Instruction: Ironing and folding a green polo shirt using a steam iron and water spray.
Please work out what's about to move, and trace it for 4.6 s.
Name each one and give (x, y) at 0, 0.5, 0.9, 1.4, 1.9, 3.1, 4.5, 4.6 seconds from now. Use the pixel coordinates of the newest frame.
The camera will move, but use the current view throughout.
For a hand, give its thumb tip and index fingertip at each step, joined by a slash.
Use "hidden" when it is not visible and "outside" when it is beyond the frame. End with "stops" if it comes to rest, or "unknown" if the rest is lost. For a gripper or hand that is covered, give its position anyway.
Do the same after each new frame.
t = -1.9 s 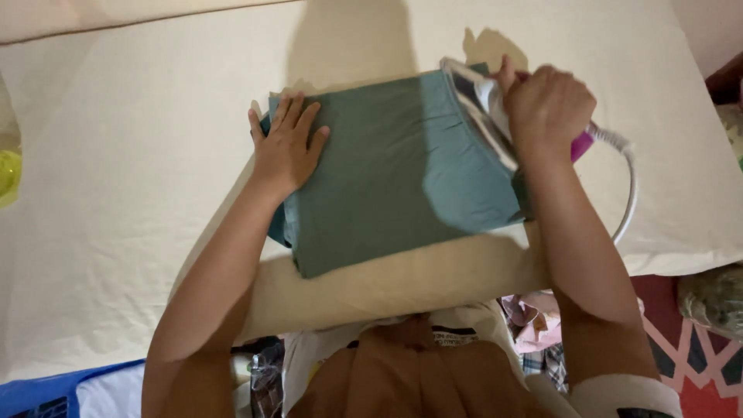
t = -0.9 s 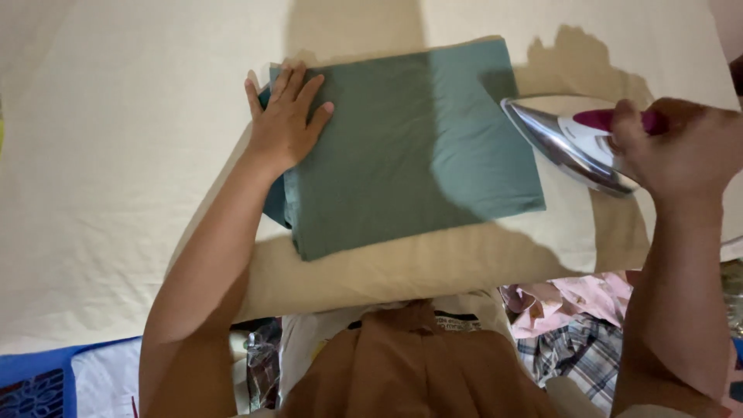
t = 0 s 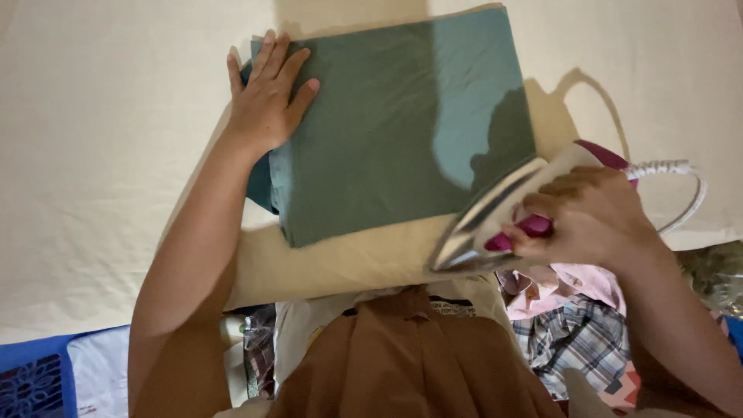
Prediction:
white and magenta steam iron: (528, 215) (464, 143) (446, 194) (378, 175) (403, 225) (446, 85) (503, 74) (496, 76)
left hand: (313, 82)/(307, 51) (312, 82)/(306, 49) (304, 82)/(298, 48) (303, 84)/(300, 50) (297, 84)/(295, 49) (309, 206)/(257, 100) (278, 47)/(290, 52) (274, 50)/(287, 54)
right hand: (511, 224)/(535, 223) (440, 115)/(482, 146) (413, 210)/(444, 205) (343, 167)/(386, 180) (368, 231)/(405, 223) (424, 28)/(455, 70) (490, 44)/(520, 60) (482, 33)/(515, 57)

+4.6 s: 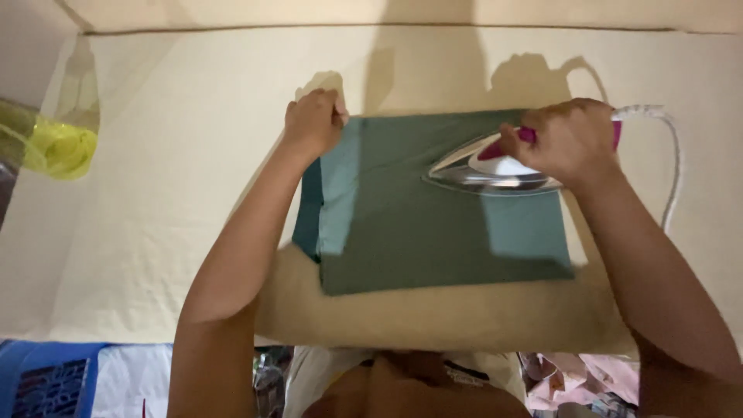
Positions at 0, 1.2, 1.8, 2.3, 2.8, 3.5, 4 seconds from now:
white and magenta steam iron: (520, 157) (561, 112) (514, 142) (518, 139) (522, 161) (514, 139) (536, 132)
left hand: (330, 116)/(340, 121) (337, 113)/(331, 120) (341, 114)/(337, 113) (384, 120)/(389, 127) (387, 105)/(379, 110) (386, 110)/(380, 113) (354, 112)/(336, 115)
right hand: (509, 121)/(538, 143) (568, 54)/(587, 91) (512, 98)/(530, 129) (517, 81)/(533, 121) (517, 128)/(536, 144) (512, 96)/(537, 126) (547, 83)/(547, 90)

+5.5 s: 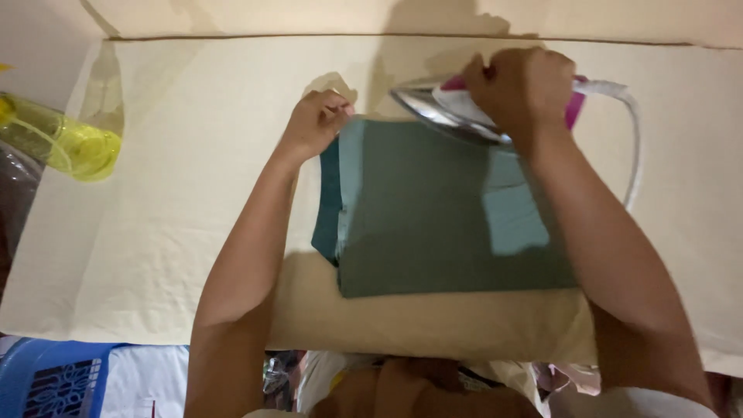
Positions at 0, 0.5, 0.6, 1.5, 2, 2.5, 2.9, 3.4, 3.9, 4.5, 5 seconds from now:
white and magenta steam iron: (485, 110) (538, 184) (545, 173) (667, 190) (623, 174) outside outside outside stops
green polo shirt: (450, 207) (450, 207) (450, 207) (450, 207) (450, 207) (450, 207) (450, 207) (450, 207) (460, 218) (462, 207) (412, 45)
left hand: (349, 111)/(351, 111) (368, 130)/(358, 122) (368, 130)/(359, 122) (423, 181)/(421, 138) (463, 217)/(453, 159) (443, 188)/(430, 144) (437, 186)/(422, 145) (437, 196)/(429, 175) (422, 214)/(418, 230) (405, 170)/(423, 213) (370, 30)/(474, 34)
right hand: (473, 56)/(498, 96) (539, 133)/(550, 171) (547, 117)/(558, 161) (694, 133)/(689, 175) (624, 107)/(629, 165) outside outside outside/(731, 234) (555, 193)/(571, 193) (565, 134)/(558, 133) unknown

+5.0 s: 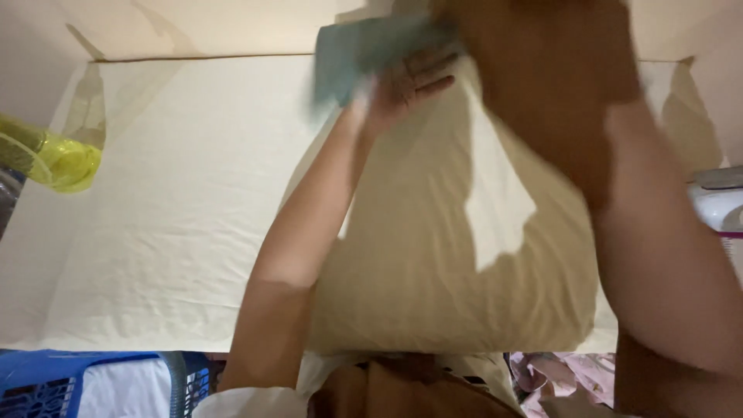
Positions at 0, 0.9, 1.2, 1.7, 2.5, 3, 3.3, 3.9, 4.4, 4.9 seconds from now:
green polo shirt: (377, 52) (411, 169) (406, 173) (405, 173) (399, 182) stops
yellow spray bottle: (46, 157) (46, 157) (46, 157) (46, 157) (39, 136) (29, 172) (53, 178) (289, 256) (328, 228) (307, 265)
left hand: (339, 40)/(435, 45) (338, 95)/(333, 76) (347, 115)/(321, 95) (351, 251)/(323, 190) (61, 131)/outside (27, 135)/outside (80, 129)/(44, 98) (351, 212)/(371, 172) (373, 188)/(391, 151) (368, 236)/(379, 209)

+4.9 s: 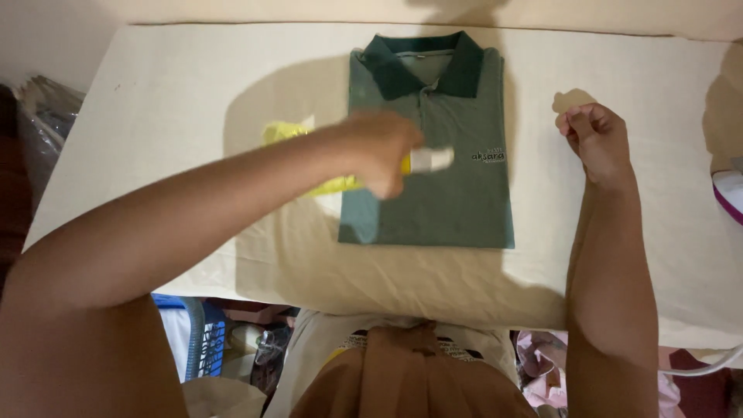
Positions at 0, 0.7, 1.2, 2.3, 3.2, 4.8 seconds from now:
white and magenta steam iron: (730, 195) (730, 195) (730, 195) hidden hidden (656, 164)
yellow spray bottle: (331, 160) (241, 98) (232, 176) (166, 126) (81, 100) (88, 92)
left hand: (389, 192)/(402, 167) (310, 113)/(319, 74) (299, 205)/(325, 175) (214, 110)/(209, 58) (69, 70)/outside (352, 160)/(351, 125)
right hand: (573, 111)/(571, 124) (571, 111)/(569, 126) (569, 106)/(572, 122) (571, 113)/(571, 123) (573, 104)/(571, 110) (722, 146)/(698, 138)

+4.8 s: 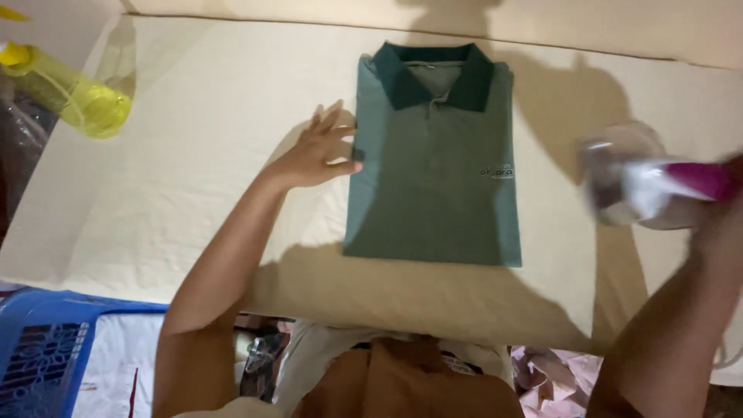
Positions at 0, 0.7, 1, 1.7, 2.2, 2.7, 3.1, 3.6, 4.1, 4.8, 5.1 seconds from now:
white and magenta steam iron: (662, 186) (432, 217) (422, 221) (465, 281) (472, 217) (518, 295) (495, 198) (503, 149) (512, 155) (548, 173) (555, 158)
left hand: (358, 168)/(357, 133) (356, 156)/(364, 136) (358, 160)/(364, 135) (363, 164)/(363, 131) (365, 177)/(359, 121) (361, 182)/(367, 141) (411, 252)/(390, 204) (414, 250)/(392, 202) (412, 251)/(393, 203) (426, 249)/(416, 187) (446, 234)/(454, 178)
right hand: (723, 167)/(699, 158) (404, 206)/(450, 221) (388, 217)/(439, 225) (432, 290)/(470, 306) (450, 196)/(487, 225) (502, 278)/(525, 282) (481, 176)/(516, 204) (496, 111)/(517, 145) (507, 109)/(532, 150) (548, 125)/(568, 175) (558, 112)/(573, 161)

